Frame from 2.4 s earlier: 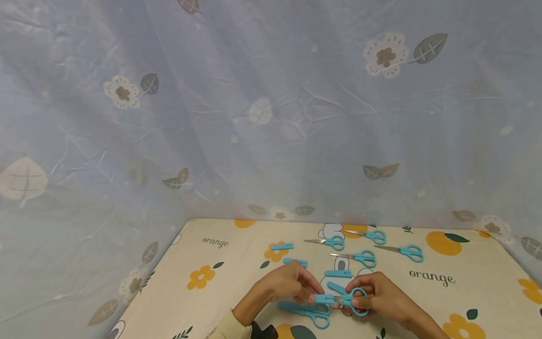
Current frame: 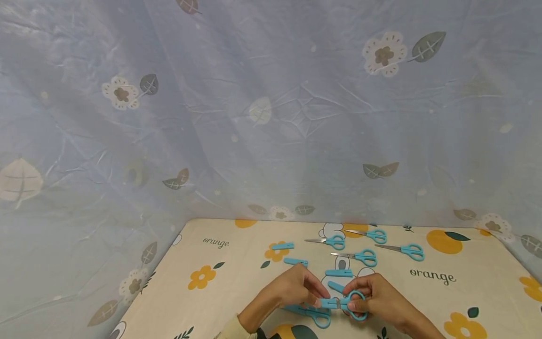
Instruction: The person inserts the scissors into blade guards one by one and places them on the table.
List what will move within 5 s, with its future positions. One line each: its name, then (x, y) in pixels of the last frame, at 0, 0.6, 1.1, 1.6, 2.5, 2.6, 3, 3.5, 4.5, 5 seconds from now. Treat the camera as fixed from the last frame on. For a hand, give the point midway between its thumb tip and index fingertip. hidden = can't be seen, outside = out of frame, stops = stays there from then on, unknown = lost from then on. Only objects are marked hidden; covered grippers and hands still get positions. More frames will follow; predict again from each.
light blue-handled scissors: (345, 304) (346, 306) (346, 307) (343, 306) (330, 298) (325, 294) (312, 288) (300, 287) (288, 284) (286, 285)
light blue blade guard: (327, 303) (329, 306) (331, 307) (327, 306) (313, 295) (309, 292) (296, 287) (286, 286) (275, 284) (269, 286)
left hand: (323, 300) (324, 304) (326, 304) (323, 302) (308, 290) (304, 288) (293, 283) (283, 283) (272, 281) (270, 273)
right hand: (343, 298) (343, 301) (340, 301) (336, 301) (347, 290) (350, 290) (359, 290) (368, 286) (375, 285) (377, 280)

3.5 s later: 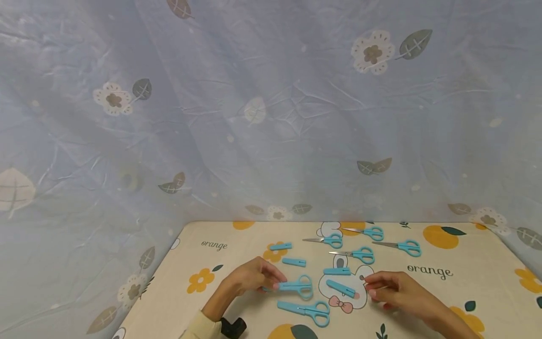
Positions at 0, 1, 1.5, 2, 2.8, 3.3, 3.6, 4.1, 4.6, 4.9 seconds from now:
light blue-handled scissors: (298, 286) (286, 284) stops
light blue blade guard: (285, 286) (273, 284) (266, 287) stops
left hand: (281, 283) (270, 281) (268, 273) (273, 267) (287, 259) (293, 258) (295, 257) (296, 258) stops
right hand: (366, 284) (372, 282) (374, 277) (374, 268) (367, 259) (360, 254) (359, 253) (355, 255) stops

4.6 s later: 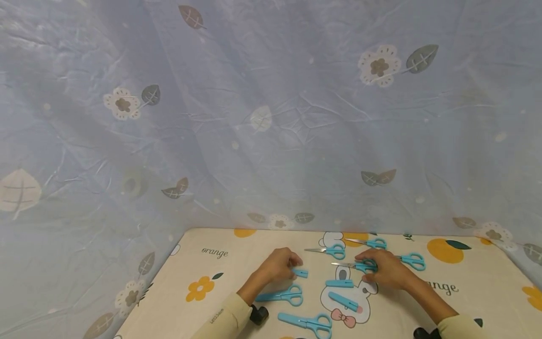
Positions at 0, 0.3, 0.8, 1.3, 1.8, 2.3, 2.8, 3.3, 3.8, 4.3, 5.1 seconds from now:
light blue-handled scissors: (359, 266) (359, 267) (359, 268) (363, 269) (367, 271) (373, 274) (375, 292) (380, 299) (376, 300) stops
light blue blade guard: (298, 273) (298, 272) (298, 272) (297, 272) (296, 271) (296, 272) (292, 279) (290, 288) (292, 289) stops
left hand: (297, 270) (298, 272) (297, 274) (293, 271) (291, 270) (291, 270) (286, 278) (285, 286) (288, 290) stops
right hand: (356, 269) (357, 269) (358, 270) (363, 271) (366, 271) (373, 274) (376, 288) (379, 294) (376, 294) stops

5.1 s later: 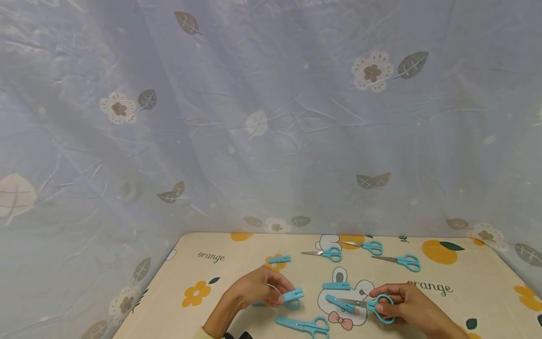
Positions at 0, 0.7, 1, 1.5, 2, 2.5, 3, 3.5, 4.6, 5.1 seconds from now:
light blue-handled scissors: (370, 305) (368, 310) (365, 305) (362, 305) (359, 307) (359, 305) (356, 307) (354, 310) (350, 310) (357, 301)
light blue blade guard: (291, 296) (294, 296) (297, 295) (303, 296) (308, 299) (311, 302) (312, 302) (315, 307) (322, 312) (316, 302)
left hand: (288, 294) (289, 295) (293, 294) (298, 294) (303, 298) (306, 299) (307, 300) (311, 303) (320, 307) (311, 300)
right hand: (370, 299) (368, 302) (366, 299) (363, 297) (358, 299) (358, 298) (355, 300) (352, 302) (350, 304) (356, 295)

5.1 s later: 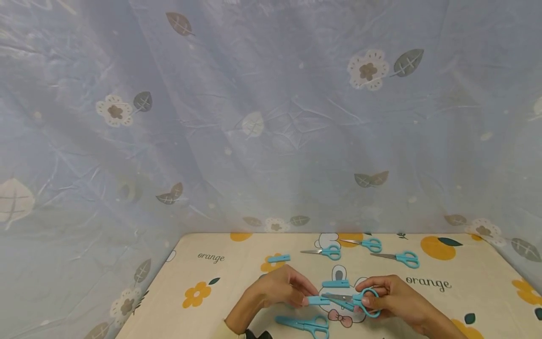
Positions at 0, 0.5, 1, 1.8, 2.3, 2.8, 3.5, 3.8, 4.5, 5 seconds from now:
light blue-handled scissors: (357, 299) (359, 300) (360, 302) (353, 305) (350, 309) (348, 310) (347, 308) (347, 311) stops
light blue blade guard: (316, 300) (314, 296) (315, 298) (320, 303) (323, 307) (323, 309) (323, 308) (324, 310) (326, 314) (325, 314)
left hand: (311, 299) (308, 294) (309, 296) (315, 299) (318, 304) (318, 306) (318, 305) (318, 306) (319, 311) (320, 312)
right hand: (356, 293) (358, 292) (358, 292) (352, 298) (349, 301) (348, 303) (347, 303) (346, 305) (344, 308) (342, 307)

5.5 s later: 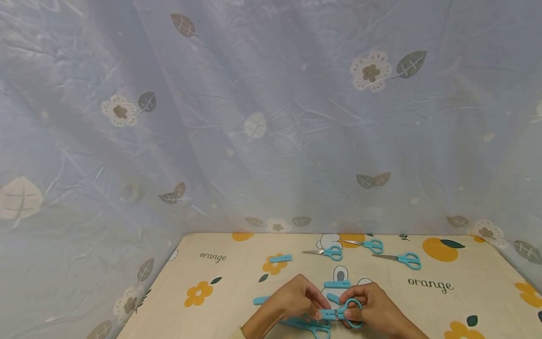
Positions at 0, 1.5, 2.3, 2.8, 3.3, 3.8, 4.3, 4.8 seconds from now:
light blue-handled scissors: (341, 314) (334, 306) (329, 296) (322, 288) (307, 281) (296, 280) (288, 279) (286, 279)
light blue blade guard: (326, 315) (322, 306) (315, 296) (307, 287) (293, 282) (283, 280) (276, 280) (273, 281)
left hand: (322, 313) (319, 303) (311, 292) (302, 285) (290, 278) (281, 277) (274, 278) (271, 278)
right hand: (341, 308) (332, 299) (334, 289) (337, 285) (348, 286) (361, 286) (367, 286) (370, 286)

